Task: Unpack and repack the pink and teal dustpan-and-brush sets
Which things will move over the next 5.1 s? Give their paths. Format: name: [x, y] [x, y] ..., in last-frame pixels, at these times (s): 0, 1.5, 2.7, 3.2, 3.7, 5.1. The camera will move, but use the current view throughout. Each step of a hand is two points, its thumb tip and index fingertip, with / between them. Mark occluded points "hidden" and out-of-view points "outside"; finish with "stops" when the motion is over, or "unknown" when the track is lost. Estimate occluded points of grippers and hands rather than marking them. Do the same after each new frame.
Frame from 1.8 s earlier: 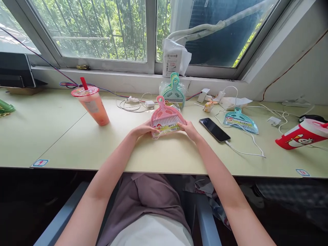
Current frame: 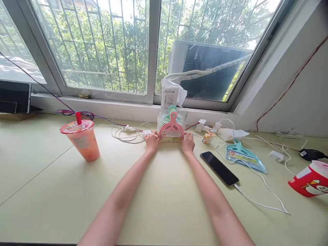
teal dustpan: [243, 156] [243, 156] [247, 155] [268, 145] [180, 139] [146, 146]
teal hand brush: [242, 154] [242, 154] [246, 153] [267, 143] [180, 137] [145, 145]
colorful paper label card: [243, 159] [243, 159] [248, 160] [270, 152] [184, 149] [147, 158]
clear plastic bag: [244, 157] [244, 157] [248, 157] [269, 147] [180, 142] [144, 150]
left hand: [161, 136]/[158, 136] [162, 131]/[160, 129] [148, 138]/[149, 139] [149, 143]/[148, 137] [139, 138]/[140, 137] [126, 140]/[136, 141]
right hand: [181, 136]/[184, 134] [183, 133]/[187, 126] [260, 161]/[265, 164] [305, 145]/[295, 143] [200, 136]/[198, 138] [154, 153]/[157, 154]

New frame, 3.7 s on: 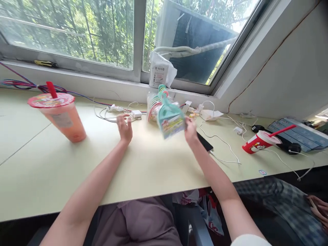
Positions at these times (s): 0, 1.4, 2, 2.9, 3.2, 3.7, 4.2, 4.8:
teal dustpan: [170, 118] [137, 126] [136, 136] [159, 133] [159, 131] [148, 129] [148, 130] [150, 135]
teal hand brush: [170, 115] [136, 124] [135, 136] [157, 132] [158, 130] [148, 130] [148, 132] [161, 146]
colorful paper label card: [173, 126] [140, 137] [142, 145] [165, 137] [167, 135] [158, 145] [178, 141] [184, 140]
clear plastic bag: [171, 120] [137, 127] [123, 125] [112, 114] [117, 124] [114, 130] stops
left hand: [130, 117]/[130, 116] [116, 119]/[126, 121] [98, 117]/[106, 117] [94, 124]/[94, 123] [105, 122]/[87, 119] [137, 128]/[136, 124] [138, 129]/[138, 124] [143, 129]/[143, 127]
right hand: [188, 114]/[185, 117] [146, 131]/[149, 132] [146, 134]/[148, 134] [168, 130]/[169, 130] [171, 129]/[169, 130] [162, 135]/[163, 132] [178, 127]/[177, 128] [159, 138]/[159, 139]

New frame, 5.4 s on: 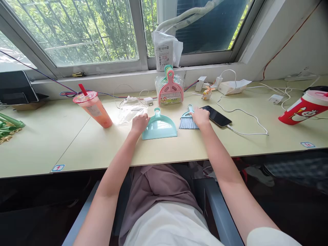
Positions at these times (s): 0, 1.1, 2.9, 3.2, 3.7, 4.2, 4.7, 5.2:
teal dustpan: [159, 127] [163, 123] hidden [159, 114] [162, 114] [157, 111] [157, 110] [160, 109]
teal hand brush: [189, 119] [166, 121] hidden [159, 114] [161, 112] [157, 109] [156, 108] [159, 107]
colorful paper label card: [191, 116] [191, 116] [180, 115] [175, 107] [164, 124] [160, 119] [159, 118] [164, 116]
left hand: [150, 117]/[148, 120] [159, 117]/[159, 117] unknown
right hand: [189, 112]/[195, 112] [172, 111]/[172, 111] [177, 113]/[177, 117] [172, 108]/[170, 105] [162, 117]/[163, 109] [161, 123]/[162, 114] [162, 124]/[162, 114] [168, 115]/[170, 111]

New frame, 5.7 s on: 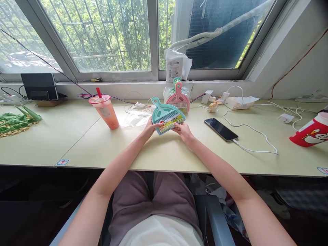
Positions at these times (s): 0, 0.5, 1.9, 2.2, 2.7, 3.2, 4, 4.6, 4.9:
teal dustpan: [167, 116] [169, 117] [169, 120] [168, 121] [167, 123] [162, 127] [166, 123] [166, 116] [166, 117]
teal hand brush: [166, 114] [168, 115] [167, 118] [167, 119] [165, 121] [161, 125] [164, 121] [164, 113] [164, 114]
colorful paper label card: [170, 123] [172, 124] [172, 125] [172, 126] [170, 126] [167, 131] [169, 126] stops
clear plastic bag: [137, 118] [140, 119] [134, 126] [130, 126] [127, 126] [132, 120] [145, 109] [159, 103] [163, 107]
left hand: [162, 123]/[160, 116] [140, 119]/[141, 115] [154, 129]/[151, 132] [148, 129]/[148, 122] [140, 129]/[143, 119] [137, 122]/[141, 111] [144, 121]/[152, 112] [148, 112]/[134, 106] [159, 117]/[162, 113]

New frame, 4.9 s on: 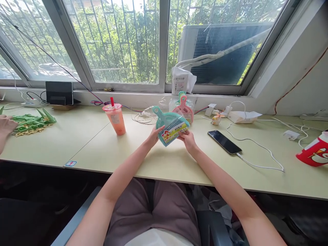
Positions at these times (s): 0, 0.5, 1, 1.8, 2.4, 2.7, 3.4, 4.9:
colorful paper label card: [174, 133] [176, 130] [177, 132] [178, 129] [176, 130] [176, 130] [172, 126] [170, 136]
clear plastic bag: [170, 118] [174, 118] [176, 120] [175, 119] [175, 120] [174, 122] [169, 123] [170, 130]
left hand: [165, 126]/[168, 123] [170, 130]/[171, 125] [172, 134]/[173, 126] [174, 143]/[179, 140] [170, 131]/[171, 128] [172, 134]/[172, 130] [165, 132]/[165, 128] [164, 139]/[167, 133]
right hand: [177, 131]/[179, 130] [179, 130]/[182, 129] [187, 127]/[184, 129] [181, 129]/[183, 127] [180, 130]/[181, 128] [180, 130]/[182, 129] [192, 124]/[187, 124] [180, 132]/[182, 126]

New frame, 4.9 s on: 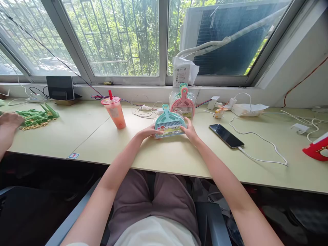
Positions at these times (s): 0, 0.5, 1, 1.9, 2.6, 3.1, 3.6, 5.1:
teal dustpan: [169, 123] [175, 119] [171, 118] [186, 112] [184, 106] stops
teal hand brush: [169, 121] [175, 117] [171, 117] [187, 111] [185, 104] stops
colorful paper label card: [169, 129] [175, 125] [171, 125] [185, 121] [184, 113] stops
clear plastic bag: [169, 124] [175, 120] [171, 119] [186, 114] [184, 107] stops
left hand: [164, 133]/[166, 126] [170, 132]/[163, 113] [164, 124]/[161, 118] [175, 120]/[174, 115] [175, 112]/[172, 108] [178, 112]/[174, 103] [157, 122]/[158, 121] [157, 124]/[158, 122]
right hand: [180, 126]/[182, 119] [184, 124]/[184, 120] [181, 123]/[181, 119] [197, 121]/[197, 116] [194, 114]/[196, 110] [196, 112]/[203, 105] [197, 124]/[195, 125] [193, 113]/[195, 115]

